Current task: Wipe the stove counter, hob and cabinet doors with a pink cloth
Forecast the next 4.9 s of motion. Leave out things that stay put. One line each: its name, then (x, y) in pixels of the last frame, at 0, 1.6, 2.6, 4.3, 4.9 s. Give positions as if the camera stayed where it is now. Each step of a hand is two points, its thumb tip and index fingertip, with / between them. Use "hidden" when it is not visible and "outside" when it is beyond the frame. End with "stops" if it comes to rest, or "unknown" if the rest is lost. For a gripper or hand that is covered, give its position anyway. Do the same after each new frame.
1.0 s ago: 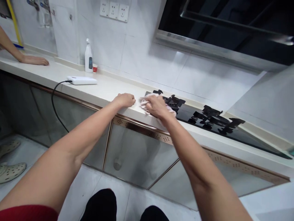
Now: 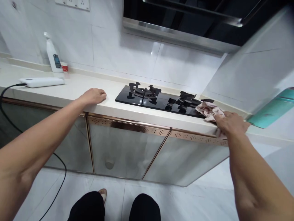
pink cloth: (212, 115) (241, 126) (159, 122) hidden (148, 130)
left hand: (105, 95)/(105, 96) (149, 120)/(149, 105) (150, 112)/(147, 106) (152, 115)/(149, 105) (153, 118)/(152, 96)
right hand: (216, 114)/(217, 114) (245, 125)/(248, 122) (153, 124)/(155, 108) unknown

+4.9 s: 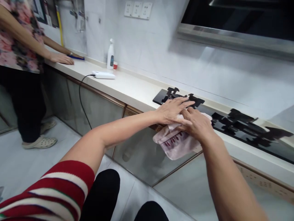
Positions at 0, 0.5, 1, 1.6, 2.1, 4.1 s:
pink cloth: (179, 136) (172, 126) (177, 130) (151, 117) (113, 99) (114, 99)
left hand: (190, 125)/(195, 103) (164, 122)/(181, 110) (177, 128)/(190, 121) (146, 116)/(161, 102) (111, 99)/(118, 83) (113, 91)/(116, 88)
right hand: (178, 123)/(179, 114) (190, 113)/(186, 110) (206, 115)/(200, 119) (205, 117)/(200, 122) (203, 117)/(203, 126) (206, 116)/(199, 122)

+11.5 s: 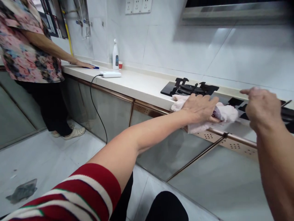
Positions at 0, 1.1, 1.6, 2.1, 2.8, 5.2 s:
pink cloth: (204, 114) (227, 124) (234, 125) (242, 127) (174, 106) hidden
left hand: (220, 120)/(215, 107) (167, 93)/(162, 90) (169, 93)/(165, 90) (167, 88)/(164, 88) unknown
right hand: (244, 90)/(231, 94) (241, 113)/(239, 112) unknown

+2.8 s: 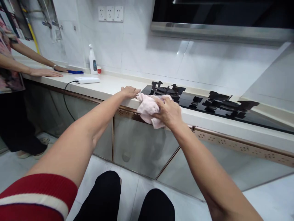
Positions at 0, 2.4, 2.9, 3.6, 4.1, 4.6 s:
pink cloth: (152, 109) hidden hidden (202, 108) (145, 102) (140, 107)

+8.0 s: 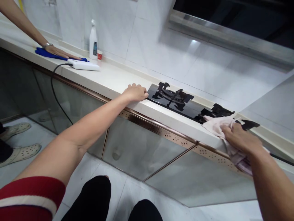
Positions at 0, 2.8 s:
pink cloth: (230, 138) (196, 121)
left hand: (148, 95)/(145, 94) (146, 88)/(139, 90)
right hand: (221, 123)/(229, 127) (198, 117)/(196, 117)

